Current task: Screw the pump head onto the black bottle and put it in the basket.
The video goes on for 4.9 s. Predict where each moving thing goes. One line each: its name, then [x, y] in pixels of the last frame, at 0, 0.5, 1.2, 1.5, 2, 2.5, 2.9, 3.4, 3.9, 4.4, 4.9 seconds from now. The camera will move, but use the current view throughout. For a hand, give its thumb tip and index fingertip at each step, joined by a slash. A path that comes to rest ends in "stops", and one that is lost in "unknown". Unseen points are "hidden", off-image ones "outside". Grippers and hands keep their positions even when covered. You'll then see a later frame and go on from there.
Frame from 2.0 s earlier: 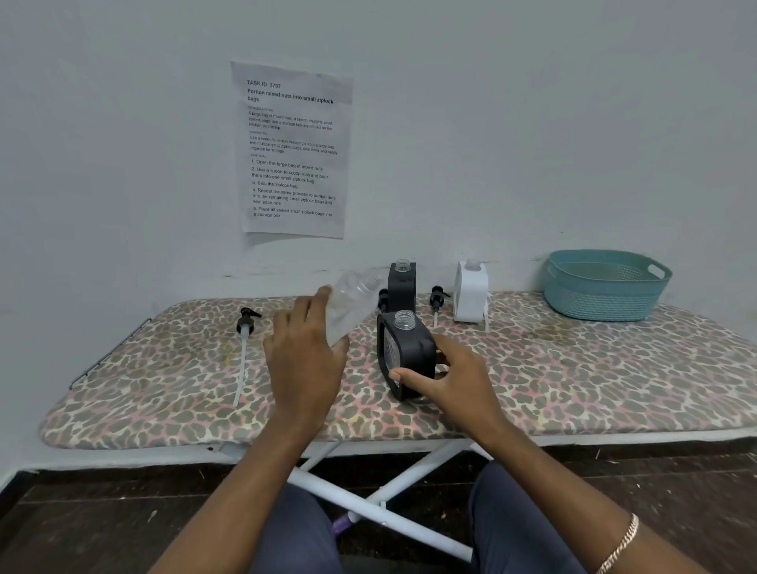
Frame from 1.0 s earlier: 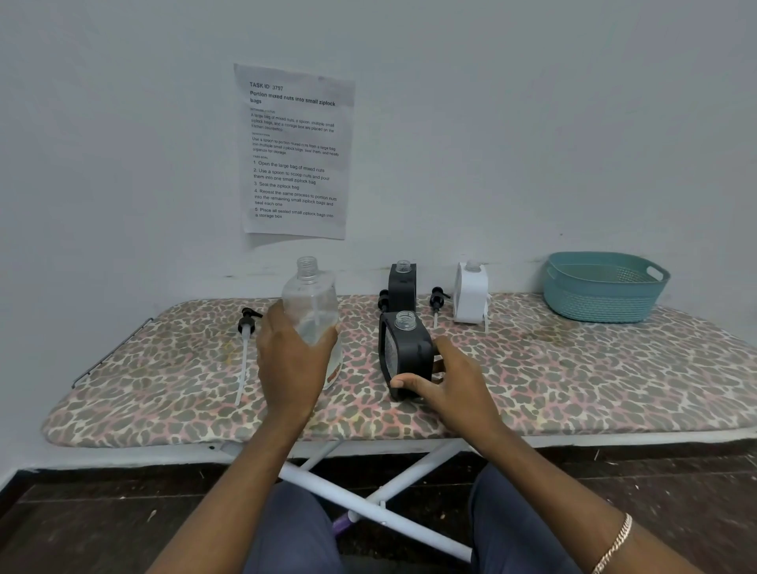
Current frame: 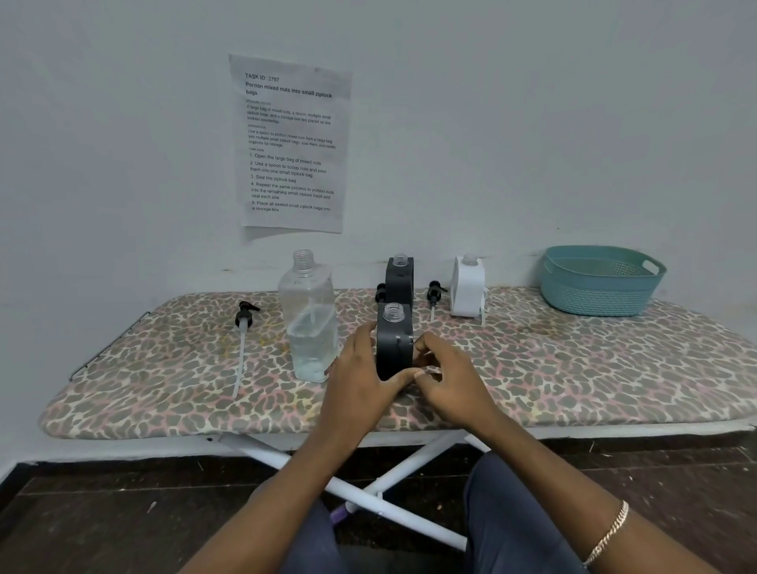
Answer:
black pump head: [381, 292] [381, 292] [381, 292] [376, 294] [375, 294] [354, 253] [378, 198] [386, 243] [387, 276] [388, 293] [390, 301]
left hand: [422, 367]/[378, 321] [398, 367]/[378, 338] [401, 365]/[374, 347] [397, 363]/[371, 345] [397, 363]/[371, 345] [398, 364]/[370, 346] [398, 363]/[370, 344] [397, 363]/[371, 340] [397, 362]/[374, 340] stops
right hand: [419, 373]/[415, 363] [420, 274]/[407, 272] [365, 286]/[375, 278] [367, 289]/[376, 273] [370, 290]/[375, 281] [354, 258]/[357, 253] [378, 206]/[386, 206] [387, 254]/[394, 250] [392, 286]/[393, 281] [390, 308]/[392, 299] [380, 316]/[398, 304]

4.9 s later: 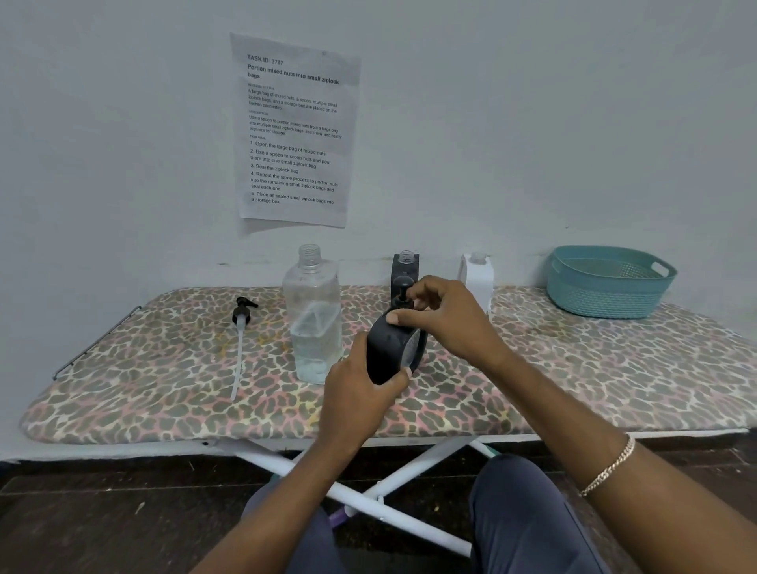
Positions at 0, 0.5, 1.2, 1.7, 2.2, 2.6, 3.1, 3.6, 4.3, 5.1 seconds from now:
black square dispenser bottle: [395, 344] [397, 344] [397, 345] [397, 344] [397, 344] [397, 345] [398, 347] [398, 347] [395, 347] [472, 316]
black pump head: [402, 301] [405, 295] [403, 296] [405, 295] [404, 295] [404, 295] [406, 296] [406, 296] [407, 296] [471, 261]
left hand: [407, 367]/[386, 339] [407, 367]/[387, 342] [407, 367]/[387, 342] [407, 367]/[385, 337] [407, 367]/[385, 334] [407, 368]/[384, 335] [409, 370]/[386, 343] [408, 371]/[385, 348] [408, 372]/[388, 344] [449, 342]/[433, 302]
right hand: [390, 316]/[408, 303] [412, 321]/[401, 293] [409, 319]/[393, 299] [391, 316]/[387, 292] [392, 318]/[396, 304] [402, 312]/[389, 296] [399, 314]/[391, 297] [400, 316]/[393, 299] [394, 310]/[397, 291] [481, 305]/[463, 277]

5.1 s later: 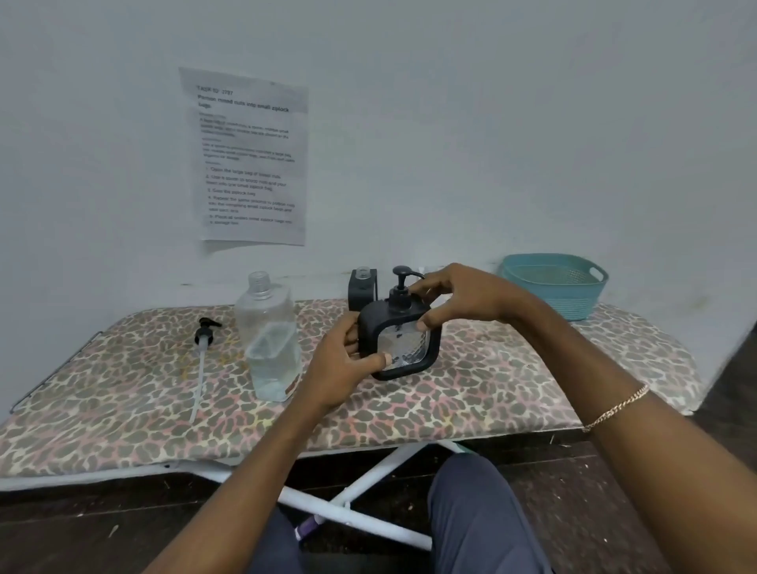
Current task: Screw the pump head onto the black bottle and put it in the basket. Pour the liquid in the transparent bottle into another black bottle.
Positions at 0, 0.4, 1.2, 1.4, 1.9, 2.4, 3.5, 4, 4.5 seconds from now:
black square dispenser bottle: [400, 338] [494, 253] [570, 243] [569, 256] [567, 270] stops
black pump head: [401, 288] [506, 202] [583, 212] [581, 229] [574, 249] stops
left hand: [391, 359]/[378, 321] [466, 266]/[467, 231] [552, 249]/[532, 244] [554, 264]/[542, 257] [547, 279]/[558, 262] [543, 283]/[563, 261] [456, 281]/[434, 244] [304, 291]/[275, 248] [282, 324]/[217, 288]
right hand: [417, 324]/[404, 296] [510, 240]/[512, 229] [572, 238]/[596, 240] [570, 252]/[598, 260] [562, 267]/[585, 271] [559, 275]/[585, 276] [460, 277]/[486, 255] [352, 291]/[378, 270] [330, 301]/[376, 279]

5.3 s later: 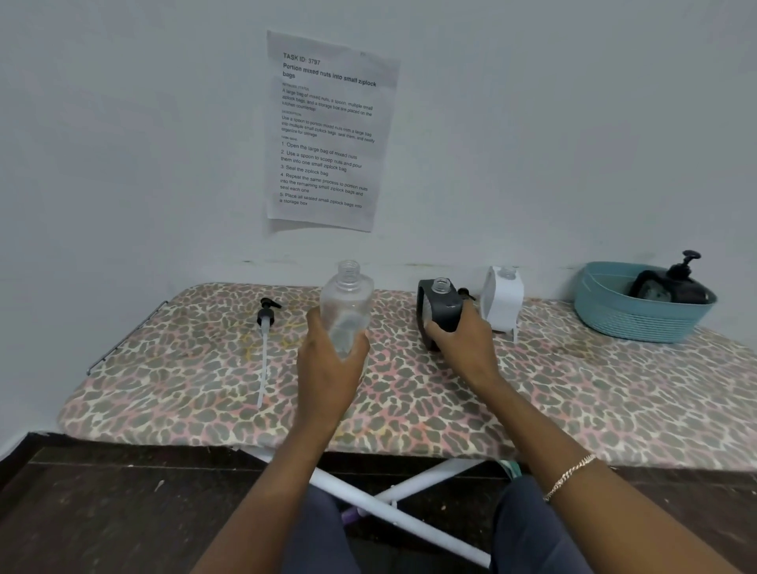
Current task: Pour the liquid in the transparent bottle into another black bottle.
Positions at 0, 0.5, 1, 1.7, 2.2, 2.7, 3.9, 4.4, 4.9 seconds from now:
transparent plastic bottle: [344, 325] [374, 336] [375, 342] [368, 339] [365, 336] stops
black square dispenser bottle: [439, 314] [463, 358] [459, 363] [455, 366] [452, 368] stops
left hand: [364, 331]/[330, 306] [394, 345]/[368, 308] [392, 361]/[377, 311] [379, 366]/[385, 304] [371, 364]/[386, 302] [364, 356]/[387, 300] [365, 353]/[396, 296] stops
right hand: [427, 322]/[444, 307] [461, 375]/[475, 347] [460, 383]/[478, 349] [453, 388]/[471, 349] [452, 390]/[471, 351] [450, 391]/[467, 349] stops

